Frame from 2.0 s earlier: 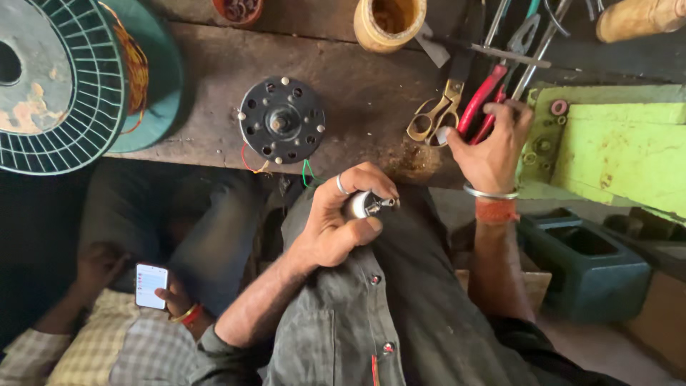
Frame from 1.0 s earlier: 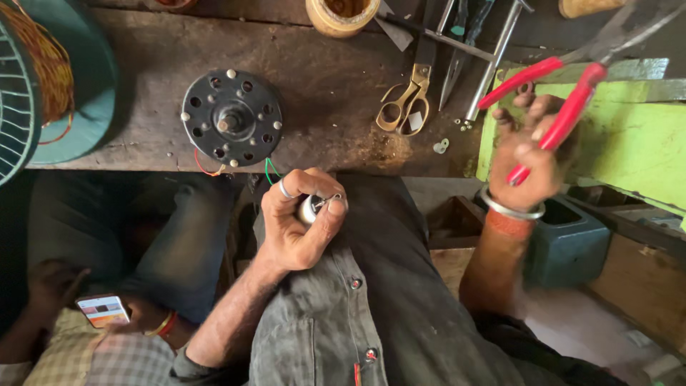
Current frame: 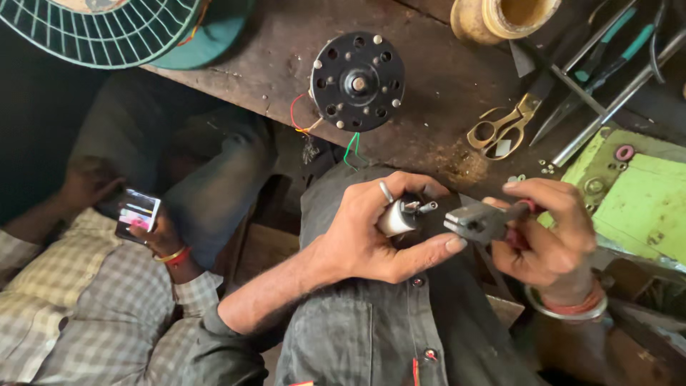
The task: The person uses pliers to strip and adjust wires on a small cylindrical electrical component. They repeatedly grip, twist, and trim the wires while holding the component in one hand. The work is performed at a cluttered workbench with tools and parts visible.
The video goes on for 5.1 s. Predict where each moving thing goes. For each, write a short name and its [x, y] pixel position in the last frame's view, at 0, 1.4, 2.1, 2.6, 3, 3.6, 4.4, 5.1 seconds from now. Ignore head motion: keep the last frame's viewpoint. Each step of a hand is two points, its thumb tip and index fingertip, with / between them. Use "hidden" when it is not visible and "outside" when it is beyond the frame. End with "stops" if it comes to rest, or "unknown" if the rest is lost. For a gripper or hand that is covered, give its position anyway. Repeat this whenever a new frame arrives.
white cylindrical capacitor: [399, 217] [389, 216] [381, 220] [382, 215] [386, 217] [392, 227] [403, 238] [415, 232]
red-handled pliers: [493, 223] [464, 235] [463, 219] [466, 220] [461, 237] stops
left hand: [452, 247]/[438, 195] [440, 240]/[408, 203] [433, 253]/[403, 220] [429, 237]/[404, 217] [438, 235]/[405, 224] [438, 264]/[412, 219] [439, 255]/[408, 208] [446, 255]/[420, 199]
right hand: [505, 224]/[502, 205] [481, 261]/[476, 254] [487, 221]/[477, 202] [490, 229]/[489, 221] [464, 264]/[456, 257] [470, 235]/[468, 223] [460, 238]/[456, 224] [457, 235]/[459, 218]

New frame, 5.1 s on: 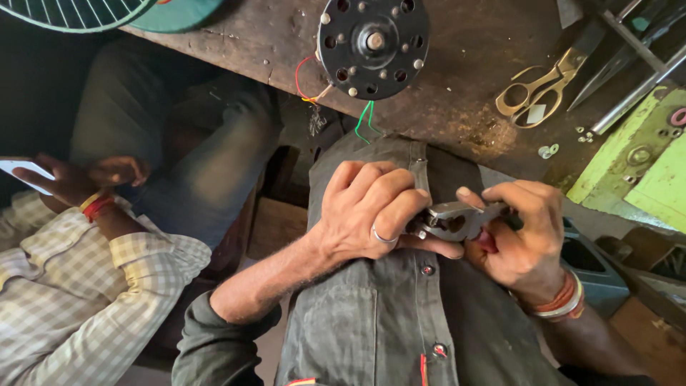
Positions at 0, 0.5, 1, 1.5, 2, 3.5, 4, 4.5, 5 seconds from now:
white cylindrical capacitor: [418, 225] [396, 230] [386, 234] [380, 241] [381, 255] [392, 218] [394, 219] [370, 225] [381, 221]
red-handled pliers: [472, 223] [458, 227] [454, 234] [450, 240] [447, 244] [487, 211] [485, 214] [471, 222] [509, 159]
left hand: [454, 248]/[422, 190] [451, 259]/[405, 200] [439, 278]/[402, 220] [405, 307]/[379, 252] [377, 333]/[359, 285] [439, 237]/[412, 209] [437, 236]/[404, 202] [406, 237]/[361, 221] [417, 242]/[411, 210]
right hand: [468, 222]/[470, 204] [460, 224]/[458, 198] [468, 237]/[463, 213] [467, 238]/[473, 225] [455, 227]/[476, 226] [523, 213]/[512, 192] [521, 222]/[523, 213] [493, 230]/[508, 234] [500, 210]/[487, 179]

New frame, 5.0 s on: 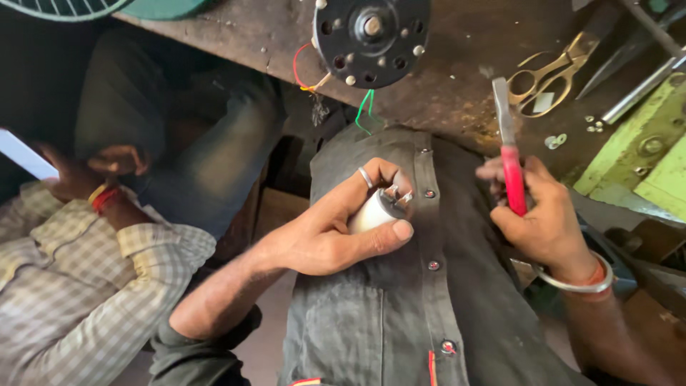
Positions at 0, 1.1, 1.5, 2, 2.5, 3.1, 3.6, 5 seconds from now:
white cylindrical capacitor: [375, 212] [414, 201] [433, 203] [440, 198] [445, 198] [447, 198] [443, 199] [415, 193]
red-handled pliers: [509, 150] [464, 91] stops
left hand: [412, 234]/[407, 201] [414, 201]/[426, 155] [417, 188]/[436, 156] [424, 188]/[445, 154] [426, 184]/[443, 152] [428, 183]/[436, 164] [426, 188]/[429, 168] [427, 202]/[426, 171]
right hand: [500, 203]/[487, 171] [457, 198]/[450, 185] [458, 200]/[450, 195] [460, 195]/[450, 193] [463, 196]/[458, 192] [464, 197]/[462, 194] [460, 199]/[460, 199] [439, 197]/[437, 191]

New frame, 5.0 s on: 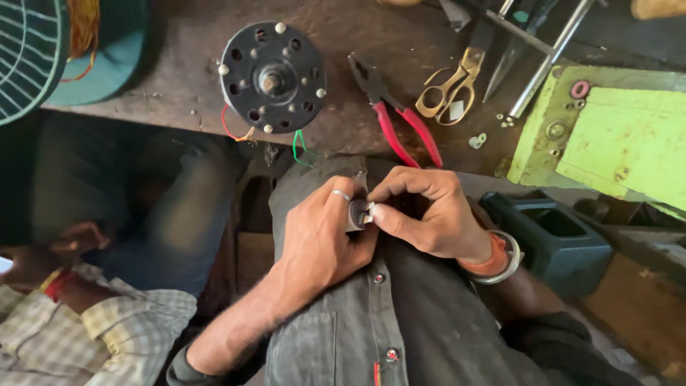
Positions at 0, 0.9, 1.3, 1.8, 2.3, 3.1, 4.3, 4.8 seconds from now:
white cylindrical capacitor: [357, 214] [350, 213] [348, 208] [359, 220] [360, 232] [348, 240] [344, 246] [344, 246]
red-handled pliers: [393, 107] [393, 107] [393, 107] [393, 107] [379, 107] [480, 235] [465, 232] [460, 246]
left hand: [371, 219]/[360, 193] [370, 213]/[355, 195] [367, 206]/[349, 189] [384, 242]/[381, 203] [376, 255]/[374, 202] [364, 258]/[377, 221] [362, 251]/[373, 222] [348, 239]/[374, 225]
right hand: [379, 213]/[375, 209] [370, 208]/[377, 207] [367, 201]/[376, 201] [418, 146]/[424, 136] [389, 154]/[396, 129] [548, 277]/[496, 277] [496, 265]/[491, 262] [469, 248]/[472, 248]

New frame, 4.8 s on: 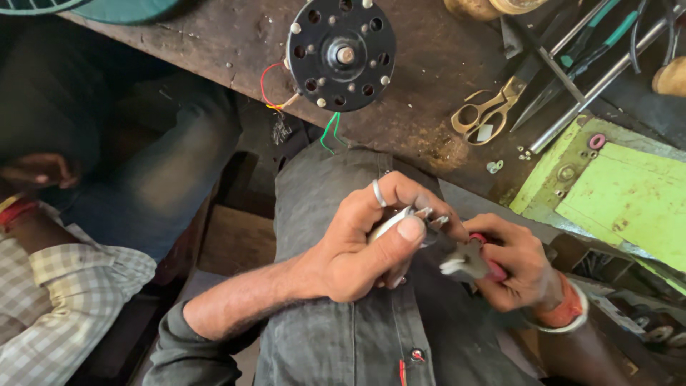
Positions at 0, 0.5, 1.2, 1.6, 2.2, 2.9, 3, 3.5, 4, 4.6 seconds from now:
white cylindrical capacitor: [399, 228] [388, 217] [292, 180] [276, 164] [269, 89] outside outside outside outside outside
red-handled pliers: [474, 261] [434, 158] [427, 142] stops
orange jar lid: outside outside outside outside outside outside outside outside outside [452, 0]
flat steel ruler: [511, 39] [511, 39] [511, 39] [511, 39] outside outside stops
left hand: [412, 223]/[432, 216] [389, 198]/[421, 196] [307, 176]/[323, 153] [319, 170]/[318, 150] [340, 69]/[328, 61] outside outside outside [355, 76]/outside [471, 42]/outside
right hand: [478, 264]/[483, 265] [438, 192]/[448, 165] unknown

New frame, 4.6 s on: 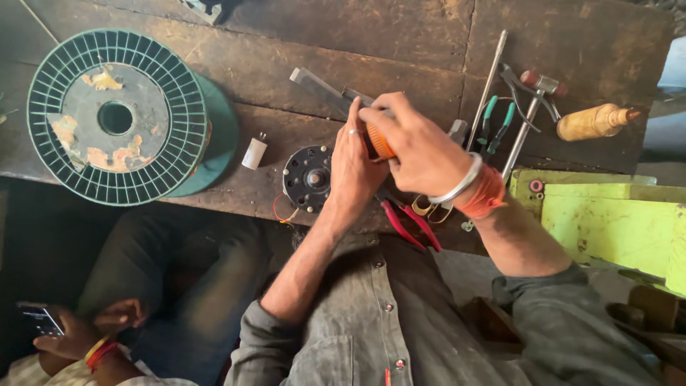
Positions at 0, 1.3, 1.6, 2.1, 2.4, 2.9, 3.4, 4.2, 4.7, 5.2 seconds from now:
orange jar lid: [377, 137] [500, 177] [437, 172] [415, 182] [419, 173] [416, 168] [422, 169] [415, 171] [510, 103] [464, 65]
yellowish plastic jar: hidden [416, 179] [408, 175] [402, 175] [406, 166] [406, 161] [402, 164] [399, 170] [459, 99] [438, 79]
left hand: [391, 155]/[361, 104] [436, 194]/[417, 148] [425, 191]/[406, 137] [425, 201]/[402, 138] [424, 194]/[406, 134] [427, 189]/[409, 141] [421, 189]/[407, 142] [419, 186]/[406, 143] [394, 251]/[383, 199] [263, 151]/[245, 133]
right hand: [388, 157]/[362, 113] [503, 194]/[508, 147] [433, 201]/[451, 146] [419, 202]/[415, 163] [404, 190]/[444, 158] [406, 163]/[446, 157] [410, 184]/[441, 146] [412, 189]/[422, 152] [484, 126]/[513, 89] [448, 81]/[472, 48]

